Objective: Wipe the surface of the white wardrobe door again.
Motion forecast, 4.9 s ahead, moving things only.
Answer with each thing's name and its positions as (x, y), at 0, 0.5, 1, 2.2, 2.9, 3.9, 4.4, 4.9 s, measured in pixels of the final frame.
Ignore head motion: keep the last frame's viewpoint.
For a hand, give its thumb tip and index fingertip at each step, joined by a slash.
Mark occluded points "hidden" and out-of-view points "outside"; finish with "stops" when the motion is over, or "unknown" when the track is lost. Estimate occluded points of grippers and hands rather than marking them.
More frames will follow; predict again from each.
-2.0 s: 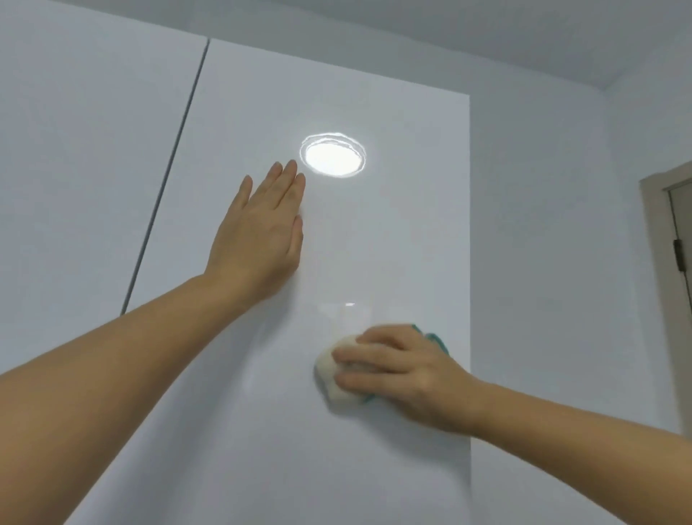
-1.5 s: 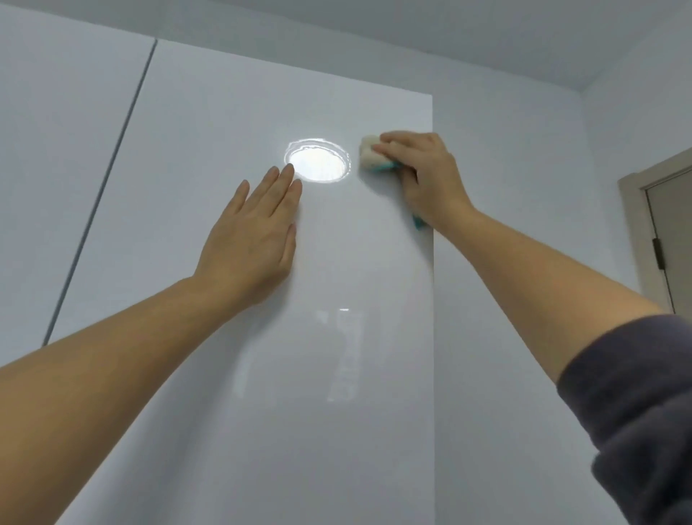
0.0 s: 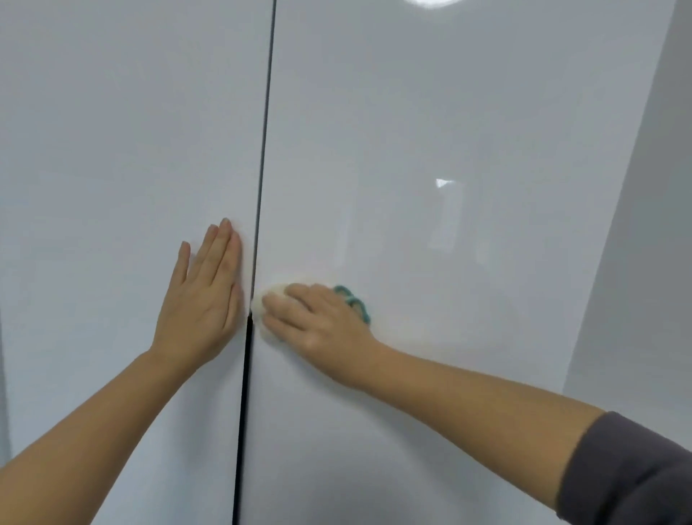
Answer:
cream cleaning cloth with teal trim: (297, 307) (404, 143) (431, 431) (349, 381) (297, 470) (404, 332) (457, 410) (426, 492)
left hand: (232, 279)/(229, 233) (259, 280)/(261, 232) (348, 320)/(357, 272) (245, 365)/(241, 314) (250, 370)/(247, 317) (244, 370)/(245, 316) stops
right hand: (285, 310)/(275, 309) (412, 141)/(390, 131) (418, 447)/(404, 445) (336, 383)/(321, 376) (277, 482)/(266, 478) (407, 325)/(386, 318) (464, 408)/(434, 402) (409, 502)/(393, 505)

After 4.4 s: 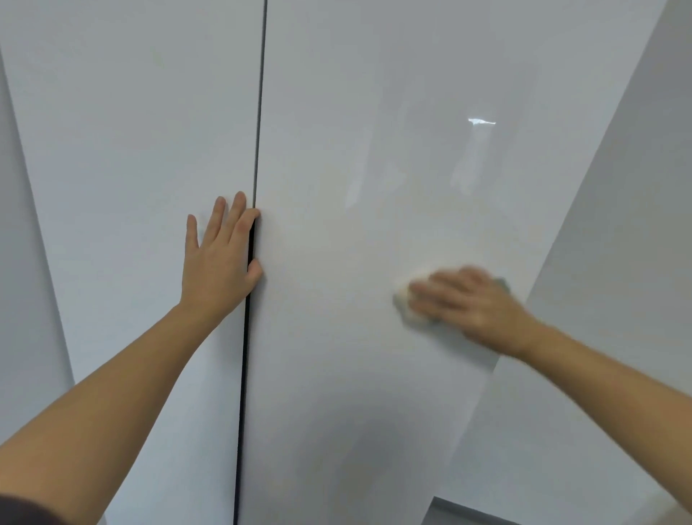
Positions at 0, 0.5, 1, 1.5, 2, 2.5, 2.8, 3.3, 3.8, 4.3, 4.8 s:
cream cleaning cloth with teal trim: (432, 300) (401, 368) (188, 225) (196, 315) (130, 289) (87, 240) (38, 72) (47, 40) outside outside outside
left hand: (248, 262)/(250, 214) (249, 258)/(251, 211) (104, 230)/(115, 196) (50, 210)/(59, 169) (1, 194)/(24, 158) outside outside outside outside (10, 118)/(20, 78) outside
right hand: (439, 298)/(414, 294) (385, 374)/(372, 376) (177, 216)/(164, 222) (179, 320)/(175, 324) (102, 292)/(111, 292) (62, 238)/(66, 240) (45, 68)/(35, 62) (52, 36)/(36, 30) outside outside outside

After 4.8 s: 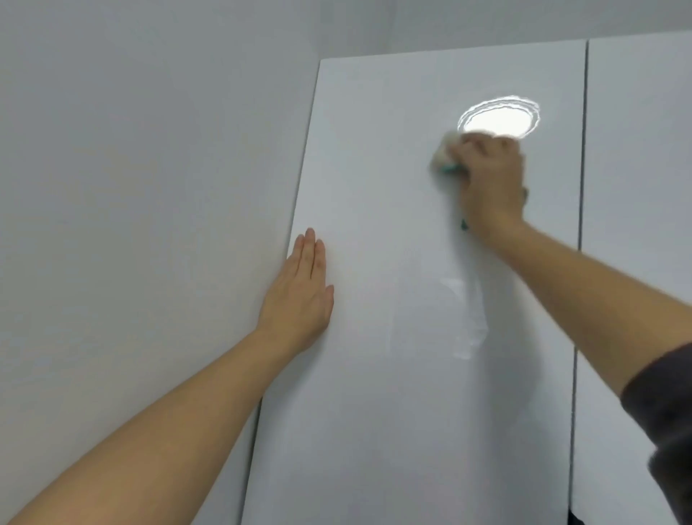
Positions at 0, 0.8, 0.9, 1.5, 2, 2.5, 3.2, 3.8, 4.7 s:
cream cleaning cloth with teal trim: (462, 165) (494, 449) (477, 357) (361, 157) (522, 96) outside (656, 370) hidden hidden
left hand: (328, 279)/(312, 235) (371, 263)/(358, 221) (376, 255)/(366, 218) (337, 233)/(321, 198) (420, 201)/(405, 162) (545, 197)/(529, 155) (551, 355)/(525, 294) unknown
right hand: (465, 164)/(443, 150) (498, 449)/(476, 456) (489, 345)/(461, 350) (366, 157)/(349, 142) (540, 112)/(518, 81) outside (645, 359)/(636, 300) unknown

